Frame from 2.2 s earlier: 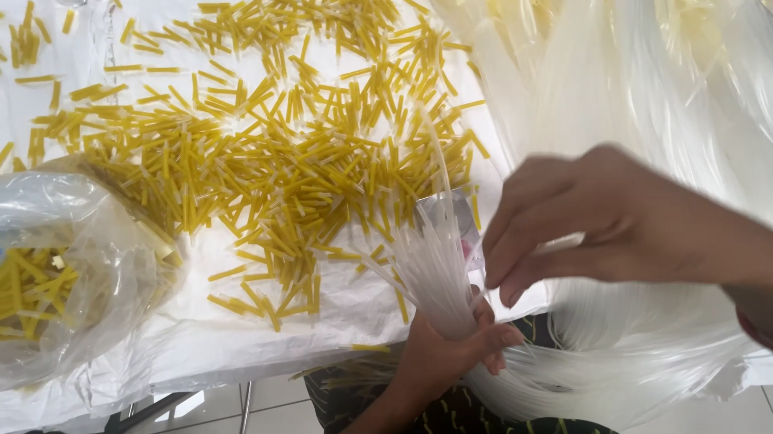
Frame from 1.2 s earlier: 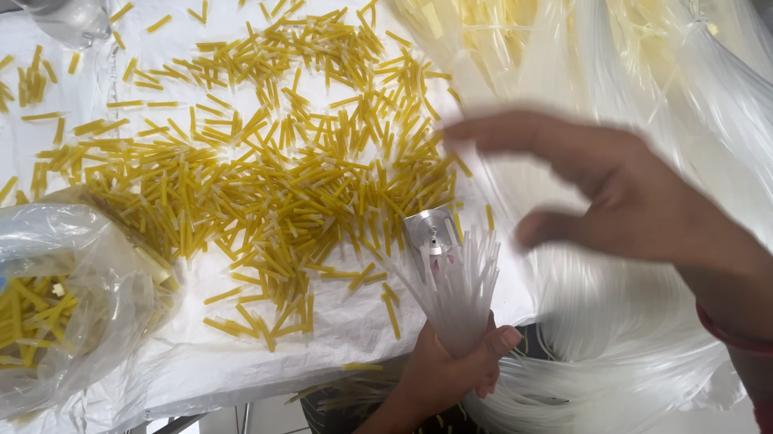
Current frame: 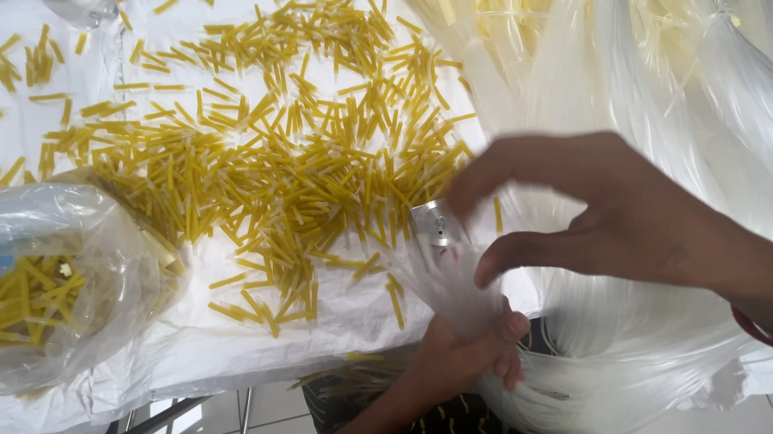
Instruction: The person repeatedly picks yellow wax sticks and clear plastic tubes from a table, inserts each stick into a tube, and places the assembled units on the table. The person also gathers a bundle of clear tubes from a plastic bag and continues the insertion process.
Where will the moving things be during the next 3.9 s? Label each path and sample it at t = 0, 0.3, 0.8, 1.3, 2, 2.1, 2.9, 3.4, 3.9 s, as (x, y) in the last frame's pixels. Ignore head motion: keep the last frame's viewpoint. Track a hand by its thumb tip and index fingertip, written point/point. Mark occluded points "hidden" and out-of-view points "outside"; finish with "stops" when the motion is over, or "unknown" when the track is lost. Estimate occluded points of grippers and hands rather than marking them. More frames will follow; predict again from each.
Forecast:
bundle of clear plastic tubes: (465, 301) (469, 306) (446, 313) (480, 343) (504, 326) (508, 325) (500, 332) (492, 333) (493, 335)
left hand: (518, 320)/(509, 333) (533, 341)/(522, 333) (493, 314)/(490, 317) (539, 351)/(509, 322) (482, 293)/(414, 222) (488, 336)/(407, 253) (448, 326)/(439, 319) (475, 352)/(464, 332) (467, 351)/(460, 330)
right hand: (488, 240)/(470, 195) (501, 331)/(387, 257) (534, 295)/(476, 178) (486, 396)/(468, 364) (506, 373)/(486, 374) (513, 367)/(492, 369) (499, 362)/(475, 366) (490, 376)/(479, 369) (487, 380)/(478, 368)

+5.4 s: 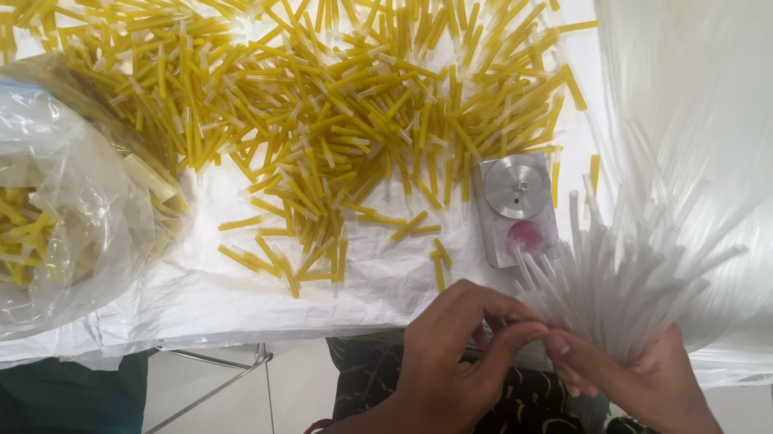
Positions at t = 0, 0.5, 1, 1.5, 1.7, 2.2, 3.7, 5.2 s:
bundle of clear plastic tubes: (610, 311) (686, 261) (657, 276) (617, 318) (616, 285) (609, 282) (652, 275) (611, 260)
yellow stick: (408, 227) (420, 214) (492, 282) (510, 282) (517, 285) (511, 284) hidden hidden
yellow stick: hidden hidden hidden hidden hidden hidden (514, 252) (524, 269)
left hand: (536, 330)/(523, 319) (425, 222)/(413, 214) (484, 272)/(480, 252) (509, 279)/(507, 260) (502, 282)/(511, 267) (503, 287)/(517, 270) (507, 261)/(507, 238) (502, 273)/(515, 257)
right hand: (566, 333)/(565, 325) (605, 262)/(606, 259) (580, 278)/(574, 264) (580, 283)/(549, 288) (540, 310)/(536, 262) (533, 297)/(523, 288) (565, 269)/(565, 252) (536, 277)/(525, 265)

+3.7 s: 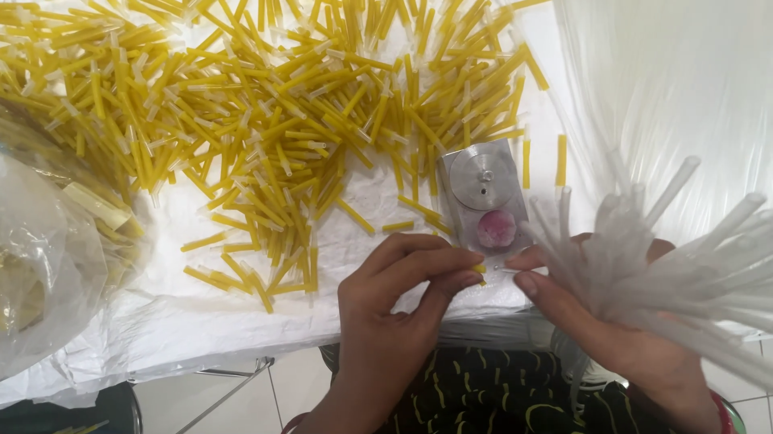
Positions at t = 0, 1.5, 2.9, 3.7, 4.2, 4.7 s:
bundle of clear plastic tubes: (622, 280) (583, 263) (627, 284) (621, 279) (569, 271) (567, 257)
yellow stick: (478, 268) (488, 286) hidden hidden hidden hidden
yellow stick: hidden hidden hidden (478, 269) (479, 279) (480, 288)
left hand: (473, 276)/(470, 254) (467, 290)/(477, 276) (445, 301)/(452, 284) (467, 274)/(468, 256) (460, 282)/(476, 268) (449, 294)/(464, 282)
right hand: (536, 277)/(535, 259) (508, 286)/(498, 272) (541, 310)/(538, 300) (530, 276)/(526, 254) (495, 285)/(492, 249) (500, 284)/(495, 282)

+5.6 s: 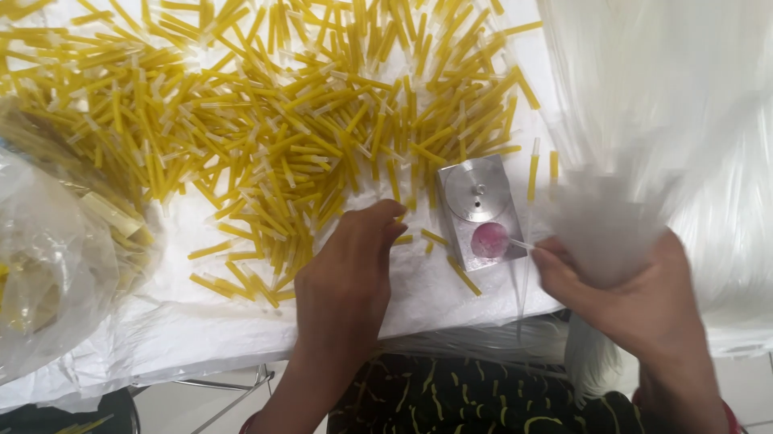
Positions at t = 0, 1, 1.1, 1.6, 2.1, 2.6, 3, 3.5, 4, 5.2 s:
bundle of clear plastic tubes: (608, 239) (626, 234) (593, 236) (598, 270) (592, 268) (555, 275) (556, 253) (518, 331) (603, 269) (532, 285)
left hand: (392, 243)/(404, 220) (422, 195)/(419, 177) (428, 216)/(420, 190) (457, 275)/(470, 252) (477, 282)/(473, 261) (464, 278)/(465, 265) (458, 279)/(465, 270) (461, 328)/(465, 296) (467, 293)/(478, 275) (442, 290)/(459, 274)
right hand: (545, 258)/(550, 245) (556, 251)/(563, 234) (540, 252)/(549, 232) (518, 285)/(523, 256) (508, 281)/(518, 247) (517, 296)/(512, 258) (494, 277)/(488, 276) (506, 334)/(494, 326) (528, 291)/(521, 280) (500, 305)/(491, 277)

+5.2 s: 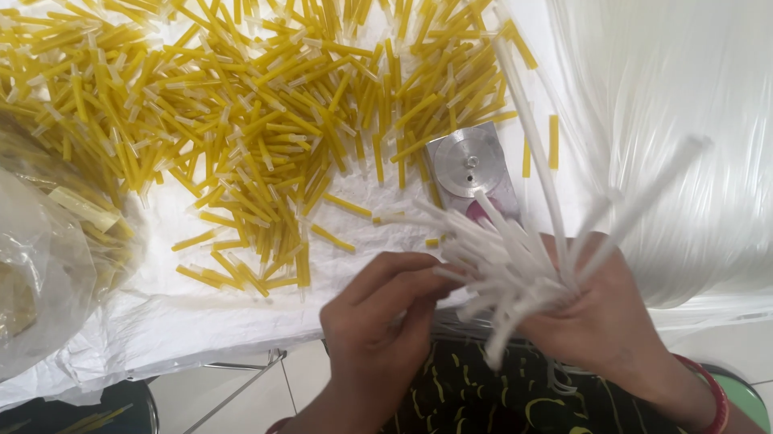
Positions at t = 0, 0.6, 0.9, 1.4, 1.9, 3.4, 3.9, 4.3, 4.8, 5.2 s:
bundle of clear plastic tubes: (529, 275) (620, 239) (541, 278) (591, 222) (603, 263) (641, 236) (646, 248) (601, 213) (610, 255) (579, 245)
left hand: (433, 285)/(450, 269) (434, 325)/(437, 314) (471, 322)/(467, 309) (396, 199)/(410, 172) (443, 275)/(459, 249) (428, 319)/(441, 307) (391, 219)/(405, 202) (403, 232)/(416, 207) (462, 269)/(465, 249) (447, 269)/(460, 250)
right hand: (496, 297)/(487, 268) (512, 273)/(495, 242) (502, 331)/(497, 252) (539, 235)/(549, 216) (517, 278)/(515, 255) (526, 266)/(507, 267) (550, 249)/(546, 248) (518, 227)/(520, 211) (507, 261)/(499, 244) (488, 262)/(487, 246)

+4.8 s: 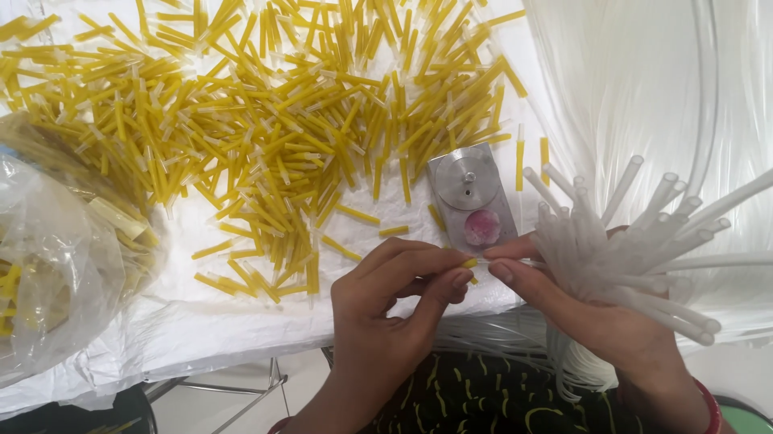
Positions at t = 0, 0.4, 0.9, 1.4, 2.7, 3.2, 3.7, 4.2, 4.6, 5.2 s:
bundle of clear plastic tubes: (601, 265) (572, 256) (582, 262) (504, 341) (592, 264) (554, 268) (570, 246) (599, 261) (591, 248) (646, 224)
yellow stick: (469, 263) (471, 266) (484, 276) hidden hidden hidden hidden hidden hidden hidden
yellow stick: (406, 182) (406, 182) (406, 182) (406, 182) (478, 260) (478, 267) (479, 273) (522, 319) (545, 343) (512, 280)
left hand: (465, 277)/(466, 259) (451, 278)/(462, 260) (456, 278)/(471, 257) (450, 340)/(460, 306) (466, 267)/(465, 247) (455, 268)/(464, 254) (460, 281)/(470, 264) (493, 332)/(505, 289) (490, 305)/(488, 301) (370, 203)/(376, 189)
right hand: (507, 272)/(499, 258) (489, 273)/(488, 258) (508, 277)/(491, 278) (503, 346)/(497, 328) (500, 265)/(507, 255) (499, 284)/(506, 258) (501, 277)/(491, 282) (535, 278)/(531, 233) (530, 290)/(526, 230) (559, 235)/(566, 226)

